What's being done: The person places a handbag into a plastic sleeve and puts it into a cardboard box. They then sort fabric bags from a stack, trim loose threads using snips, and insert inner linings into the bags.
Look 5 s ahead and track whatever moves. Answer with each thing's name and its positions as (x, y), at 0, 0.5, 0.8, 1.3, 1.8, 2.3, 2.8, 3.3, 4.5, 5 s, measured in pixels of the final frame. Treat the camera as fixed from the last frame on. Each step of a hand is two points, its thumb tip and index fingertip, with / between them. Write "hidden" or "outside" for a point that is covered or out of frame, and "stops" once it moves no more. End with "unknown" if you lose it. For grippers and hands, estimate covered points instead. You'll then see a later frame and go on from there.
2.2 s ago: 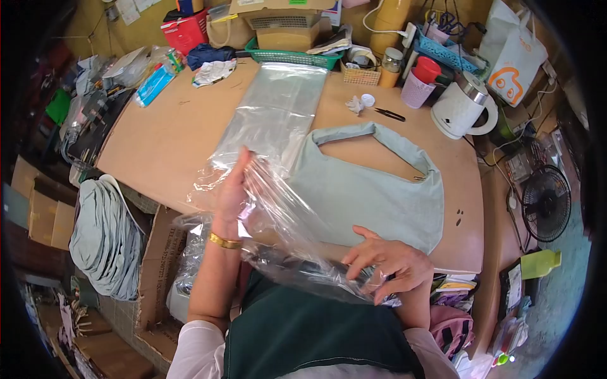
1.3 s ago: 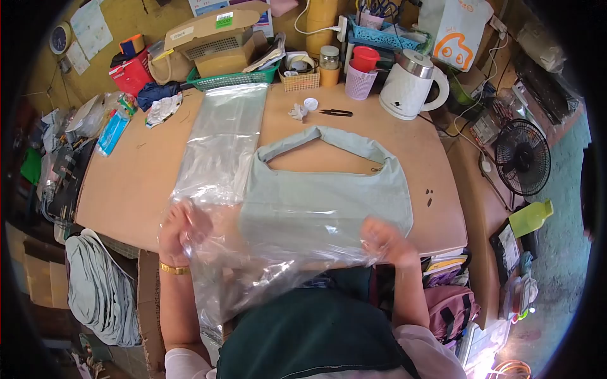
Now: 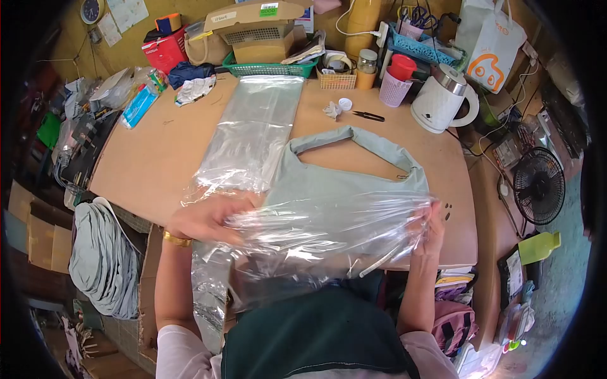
pale green fabric handbag: (346, 194) (346, 194) (346, 194) (346, 194) (346, 194) (346, 194) (346, 194) (346, 194) (397, 226) (359, 213)
clear plastic sleeve: (322, 237) (288, 232) (298, 241) (286, 223) (284, 223) (288, 231) (315, 239) (242, 77) (328, 180) (257, 187)
left hand: (243, 226)/(252, 217) (216, 172)/(236, 176) (255, 200)/(257, 204) (208, 156)/(217, 165) (219, 174)/(222, 192) (194, 187)/(219, 190) (230, 212)/(247, 208) (174, 172)/(186, 147) (354, 264)/(357, 233) (211, 259)/(209, 243)
right hand: (418, 217)/(403, 221) (377, 246)/(363, 241) (393, 240)/(382, 239) (371, 237)/(352, 238) (359, 272)/(356, 270) (363, 280)/(357, 276) (424, 259)/(396, 229) (410, 170)/(421, 141) (394, 209)/(387, 207) (356, 194)/(356, 185)

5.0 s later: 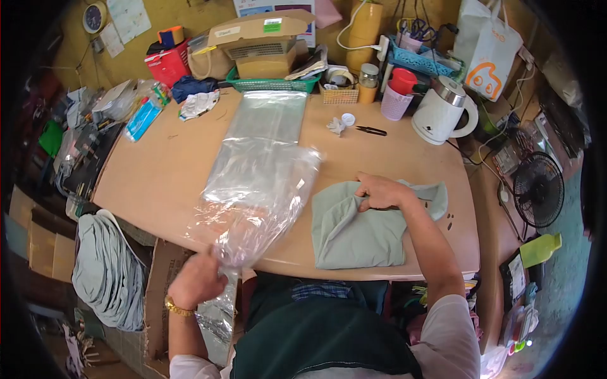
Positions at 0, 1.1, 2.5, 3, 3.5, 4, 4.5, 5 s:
pale green fabric handbag: (365, 227) (362, 217) (233, 197) (411, 196) (381, 221) (359, 236) (353, 229) (382, 207)
clear plastic sleeve: (266, 204) (319, 154) (261, 194) (408, 203) (396, 227) (373, 240) (376, 245) (386, 223)
left hand: (222, 275)/(219, 259) (278, 195)/(289, 155) (329, 238)/(366, 217) (380, 290)/(411, 243) (389, 331)/(439, 308) (376, 262)/(396, 231) (429, 243)/(428, 228) (349, 234)/(321, 206)
right hand: (361, 209)/(361, 200) (401, 217)/(401, 210) (288, 165)/(277, 158) (408, 164)/(410, 151) (355, 195)/(362, 174) (342, 211)/(341, 186) (348, 205)/(353, 176) (362, 202)/(361, 178)

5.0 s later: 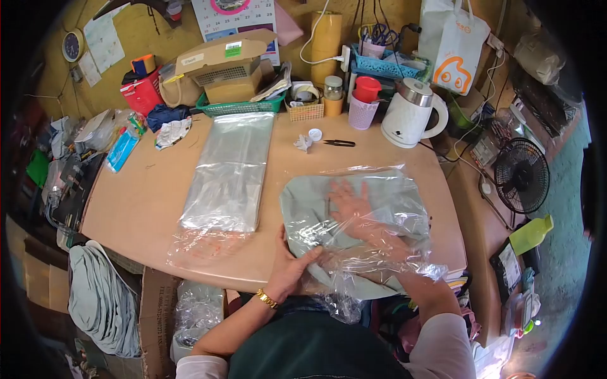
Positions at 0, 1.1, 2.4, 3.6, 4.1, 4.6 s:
pale green fabric handbag: (351, 220) (343, 227) (300, 219) (211, 210) (275, 238) (272, 239)
clear plastic sleeve: (358, 235) (355, 240) (315, 246) (249, 195) (308, 236) (317, 235)
left hand: (319, 250)/(291, 224) (287, 242)/(288, 236) (245, 201)/(248, 204) (195, 275)/(200, 275) (237, 233)/(219, 197) unknown
right hand: (332, 216)/(330, 192) (336, 205)/(351, 175) (330, 309)/(310, 274) (364, 173)/(370, 148) (390, 239)/(406, 208) (416, 194)/(435, 193)

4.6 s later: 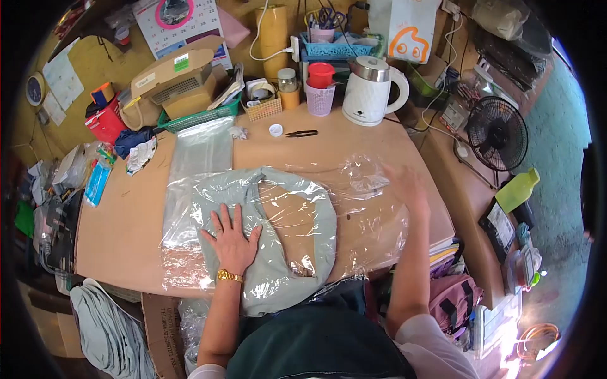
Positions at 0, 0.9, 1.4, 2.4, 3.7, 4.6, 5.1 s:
pale green fabric handbag: (245, 243) (244, 245) (233, 241) (203, 241) (194, 245) (191, 252) (193, 245)
clear plastic sleeve: (294, 229) (279, 232) (247, 233) (243, 227) (220, 226) (221, 238) (218, 239)
right hand: (385, 171)/(407, 166) (371, 165)/(382, 164) (308, 48)/(301, 50) (356, 181)/(356, 173) (349, 190)/(347, 185) (362, 151)/(348, 147) (293, 177)/(295, 179)

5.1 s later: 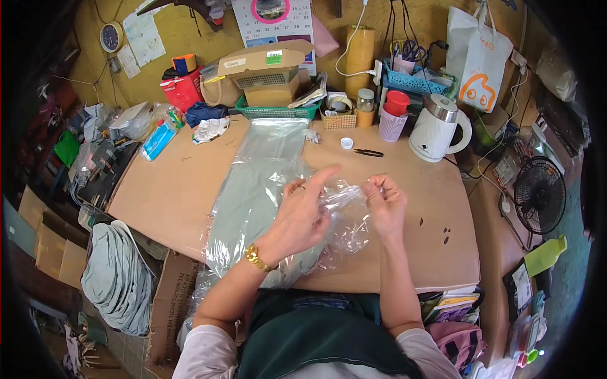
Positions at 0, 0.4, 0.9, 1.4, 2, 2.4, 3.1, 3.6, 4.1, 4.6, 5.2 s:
pale green fabric handbag: (258, 216) (256, 219) (255, 217) (256, 215) (251, 217) (249, 217) (249, 218) (240, 221) (243, 220) (243, 219) (349, 175)
clear plastic sleeve: (283, 218) (277, 223) (273, 221) (276, 219) (275, 221) (262, 221) (265, 221) (257, 221) (262, 221) (266, 222) (303, 161)
left hand: (325, 214)/(334, 168) (323, 226)/(338, 227) (330, 213)/(333, 214) (326, 215)/(332, 215) (324, 228)/(317, 229) (324, 227)/(320, 216) (316, 223)/(317, 220) (328, 244)/(328, 238) (334, 241)/(335, 223) (328, 236)/(323, 224) (215, 99)/(225, 88)
right hand: (363, 184)/(363, 187) (342, 196)/(345, 184) (353, 184)/(323, 184) (355, 181)/(321, 186) (368, 183)/(368, 171) (323, 213)/(324, 211) (343, 232)/(343, 226) (334, 228)/(337, 226) (341, 230)/(340, 235) (361, 214)/(358, 219) (392, 202)/(390, 194)

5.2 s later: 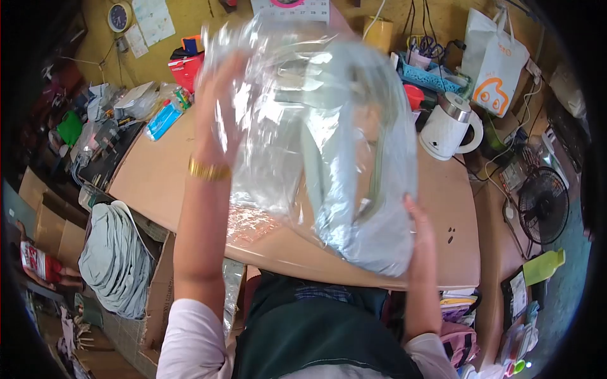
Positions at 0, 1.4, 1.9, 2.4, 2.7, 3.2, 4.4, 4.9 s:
pale green fabric handbag: (365, 166) (389, 218) (388, 218) (382, 218) (380, 219) (380, 218) (159, 338) (191, 315)
clear plastic sleeve: (318, 147) (356, 218) (344, 219) (345, 214) (344, 216) (336, 216) (169, 315) (198, 304)
left hand: (230, 76)/(241, 65) (291, 225)/(283, 236) (270, 224)/(270, 225) (318, 202)/(317, 181) (287, 194)/(281, 179) (270, 197)/(237, 168) (170, 355)/(171, 351) (213, 321)/(186, 312)
right hand: (404, 197)/(400, 188) (380, 166)/(383, 168) (381, 165)/(384, 167) (376, 168)/(378, 161) (374, 180)/(382, 165) (373, 179)/(381, 163) (164, 275)/(152, 260) (210, 297)/(199, 287)

